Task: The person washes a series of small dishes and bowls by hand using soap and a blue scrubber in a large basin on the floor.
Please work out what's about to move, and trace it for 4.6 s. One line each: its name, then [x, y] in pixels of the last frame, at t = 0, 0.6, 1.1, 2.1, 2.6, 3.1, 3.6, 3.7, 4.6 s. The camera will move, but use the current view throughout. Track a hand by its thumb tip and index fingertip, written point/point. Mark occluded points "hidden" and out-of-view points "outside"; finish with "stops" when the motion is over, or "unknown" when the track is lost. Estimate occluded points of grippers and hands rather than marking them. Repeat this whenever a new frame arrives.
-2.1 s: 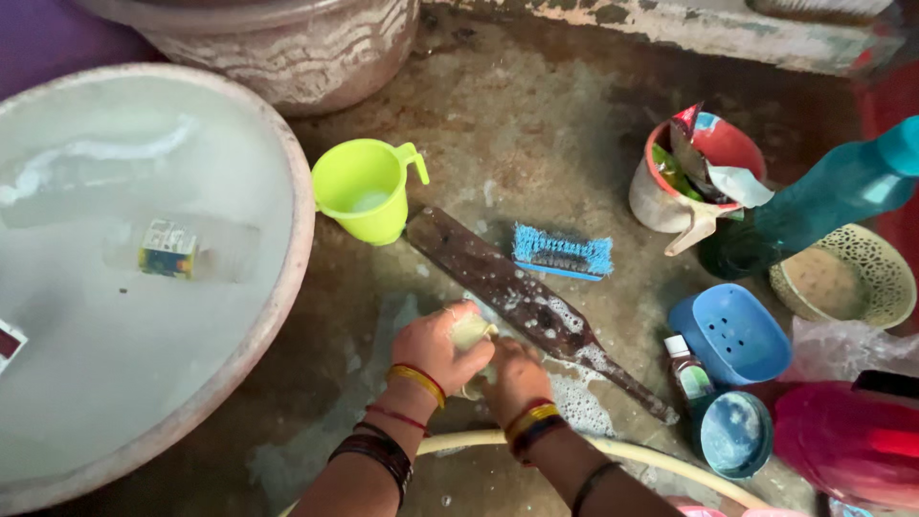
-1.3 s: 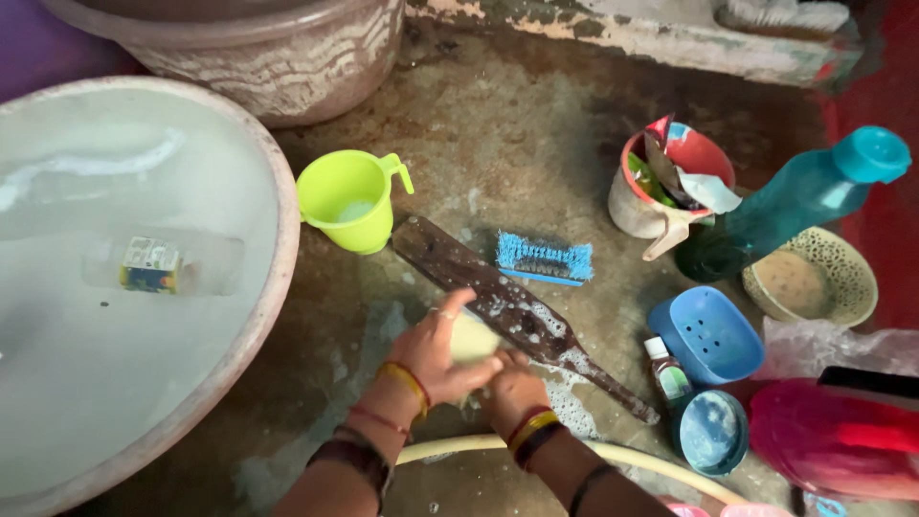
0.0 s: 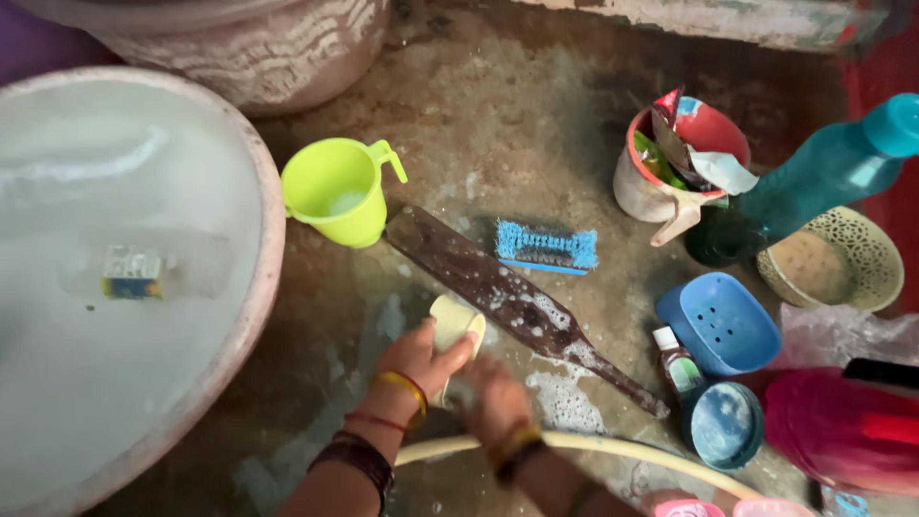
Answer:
pale yellow soap dish: [455, 330] [459, 343] [450, 353] [451, 372] [447, 366] [449, 368] [447, 365] [460, 319] [445, 361]
pale blue scrubbing cloth: hidden [497, 382] [461, 314] [456, 332] [457, 337] [454, 341] [450, 312] [429, 372] [449, 339]
left hand: [474, 341]/[432, 321] [487, 359]/[445, 323] [478, 394]/[456, 347] [476, 396]/[445, 359] [470, 393]/[438, 359] [471, 389]/[438, 356] [467, 390]/[435, 357] [470, 390]/[435, 351] [471, 382]/[440, 352]
right hand: [461, 401]/[460, 362] [489, 388]/[490, 363] [460, 317]/[453, 290] [455, 338]/[440, 317] [458, 343]/[451, 323] [469, 350]/[454, 321] [446, 319]/[442, 297] [441, 367]/[426, 342] [457, 336]/[444, 319]

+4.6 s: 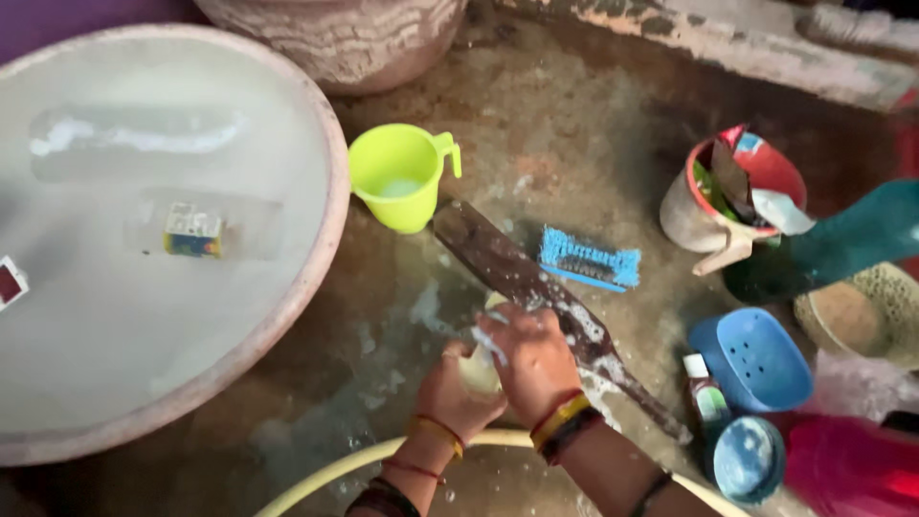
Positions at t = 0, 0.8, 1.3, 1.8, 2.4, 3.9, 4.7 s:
pale yellow soap dish: [481, 362] [518, 331] [503, 347] [496, 352] [517, 315] [484, 356] [492, 351]
pale blue scrubbing cloth: [488, 340] [575, 322] [533, 322] [518, 317] [491, 355] [489, 335] [545, 315]
steel wool scrubber: hidden [560, 314] hidden hidden hidden hidden [541, 341]
left hand: [505, 385]/[476, 352] [535, 362]/[509, 330] [528, 370]/[495, 318] [469, 338]/[495, 339] [515, 367]/[485, 335] [514, 375]/[479, 344] [511, 382]/[477, 352]
right hand: [496, 338]/[485, 320] [584, 301]/[557, 310] [525, 328]/[533, 296] [514, 317]/[517, 296] [507, 376]/[484, 343] [498, 349]/[482, 324] [546, 309]/[545, 313]

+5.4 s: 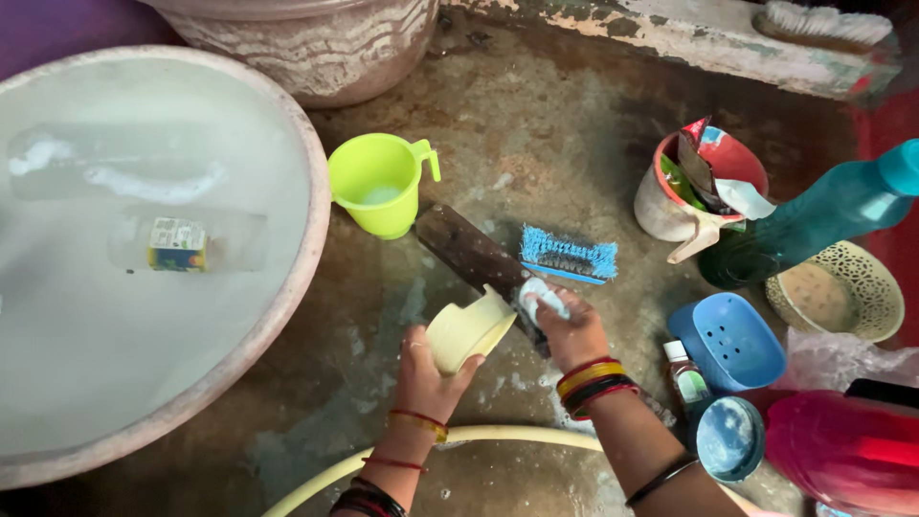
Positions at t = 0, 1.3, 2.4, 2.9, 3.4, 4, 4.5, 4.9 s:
pale yellow soap dish: [468, 332] [481, 317] [476, 337] [471, 337] [493, 308] [468, 333] stops
pale blue scrubbing cloth: [541, 300] [465, 365] [521, 310] [495, 327] [467, 341] [461, 315] [520, 312] [484, 327]
left hand: [482, 355]/[432, 320] [474, 383]/[448, 345] [466, 383]/[447, 343] [474, 377]/[449, 337] [466, 366]/[455, 332] [477, 370]/[459, 331] [473, 364]/[442, 318] [462, 366]/[451, 332]
right hand: [532, 307]/[530, 294] [481, 384]/[460, 352] [517, 313]/[515, 297] [491, 337]/[486, 313] [475, 343]/[461, 320] [461, 324]/[452, 301] [516, 311]/[518, 291] [479, 336]/[473, 312]

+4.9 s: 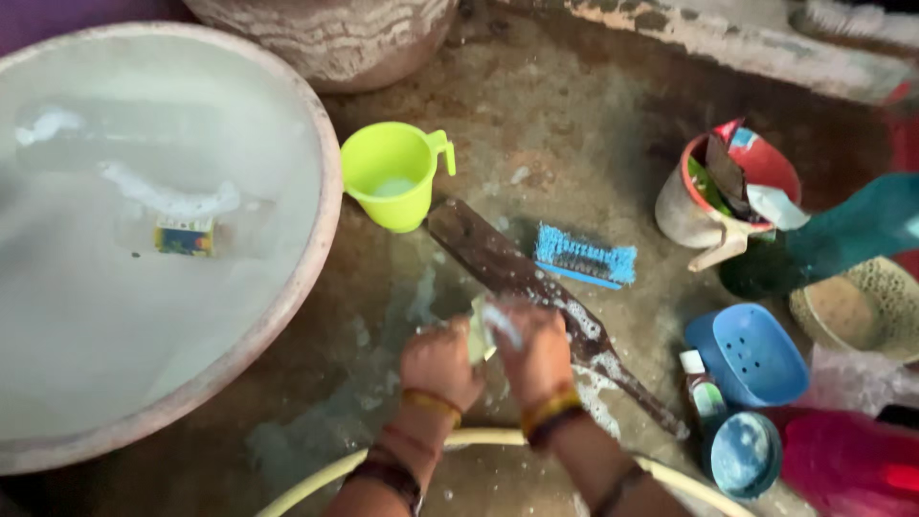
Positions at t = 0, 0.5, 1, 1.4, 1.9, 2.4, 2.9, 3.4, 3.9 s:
pale blue scrubbing cloth: [500, 325] [498, 294] [475, 323] [545, 297] [500, 317] [519, 308] [532, 305] [498, 333] [488, 324]
left hand: [475, 362]/[466, 328] [474, 364]/[460, 339] [481, 355]/[466, 341] [474, 349]/[446, 323] [461, 365]/[438, 329] [475, 365]/[462, 343] [469, 375]/[460, 348] [470, 363]/[469, 339] [466, 357]/[464, 336]
right hand: [494, 333]/[490, 309] [489, 296]/[490, 279] [481, 317]/[473, 307] [535, 297]/[532, 295] [502, 328]/[491, 306] [508, 308]/[503, 286] [522, 306]/[533, 291] [502, 340]/[498, 315] [495, 332]/[486, 308]

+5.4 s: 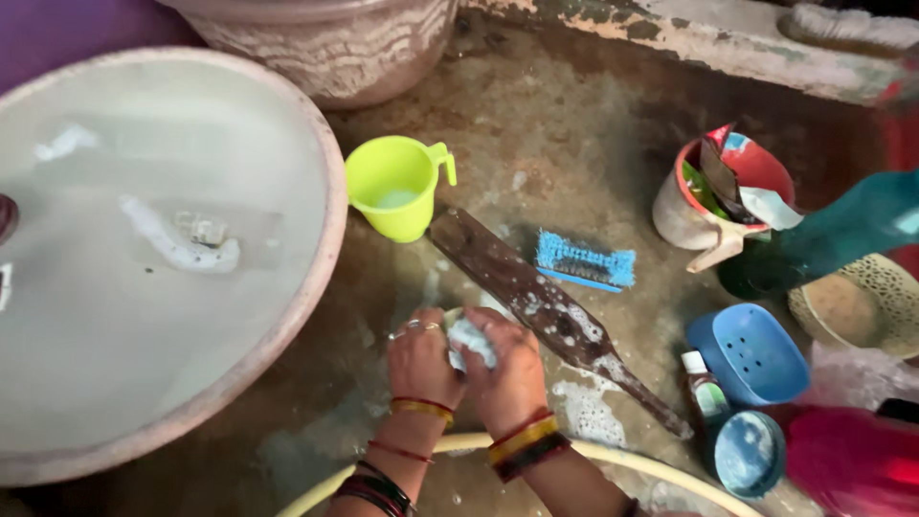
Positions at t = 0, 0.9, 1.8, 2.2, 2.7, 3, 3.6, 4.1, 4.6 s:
pale yellow soap dish: [454, 322] [470, 351] [463, 376] [484, 350] [489, 353] [489, 354] [488, 372] [483, 358] [494, 358]
pale blue scrubbing cloth: [470, 342] [535, 327] [509, 378] [485, 366] [489, 380] [489, 396] [553, 366] [460, 399] [476, 401]
steel wool scrubber: hidden [527, 377] [485, 371] [477, 395] [478, 358] [491, 366] [514, 380] [544, 373] [544, 373]
left hand: [461, 344]/[448, 326] [433, 327]/[470, 287] [468, 322]/[463, 321] [456, 317]/[455, 330] [452, 316]/[455, 328] [451, 315]/[452, 320] [491, 346]/[467, 306] [463, 315]/[459, 320] [468, 317]/[472, 337]
right hand: [476, 350]/[479, 320] [538, 340]/[536, 314] [506, 342]/[487, 341] [477, 376]/[483, 349] [479, 384]/[478, 353] [482, 405]/[470, 373] [570, 349]/[564, 337] [460, 415]/[455, 396] [492, 371]/[474, 372]

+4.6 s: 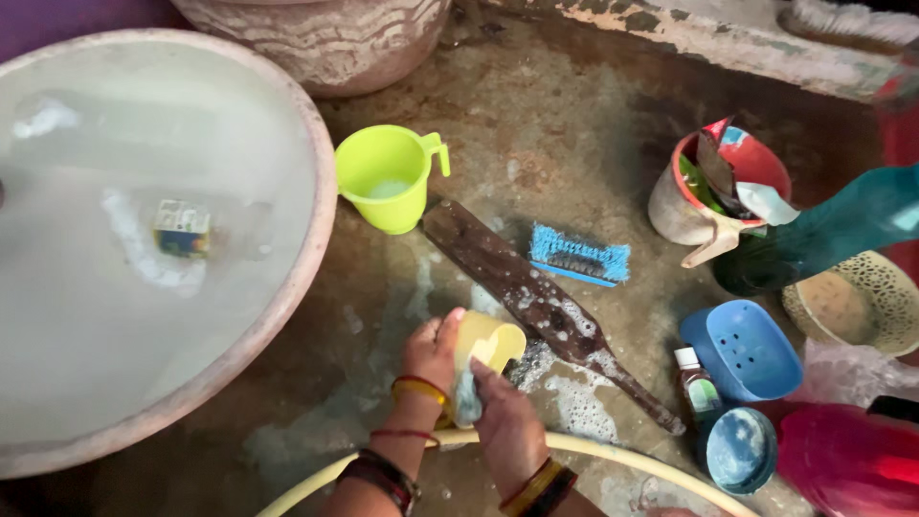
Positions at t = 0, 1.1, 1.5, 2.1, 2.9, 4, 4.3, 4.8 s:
pale yellow soap dish: [485, 352] [480, 341] [474, 325] [478, 347] [477, 361] [132, 186] [175, 172] [175, 172]
pale blue scrubbing cloth: [467, 395] [497, 375] [480, 364] [517, 368] hidden [532, 333] stops
blue soap dish: [744, 349] [744, 349] [744, 349] [744, 349] [744, 349] [744, 349] [746, 339] [599, 282]
left hand: [459, 311]/[463, 331] [432, 293]/[470, 295] [452, 316]/[481, 325] [459, 303]/[493, 321] [469, 323]/[494, 341] [233, 203]/[221, 188] [505, 269]/[482, 275] [491, 288]/[487, 292]
right hand: [483, 365]/[466, 366] [463, 417]/[452, 371] [464, 371]/[464, 354] [507, 429]/[469, 395] [516, 393]/[487, 346] [629, 325]/[651, 296] [708, 363]/[728, 342] [606, 339]/[606, 315]

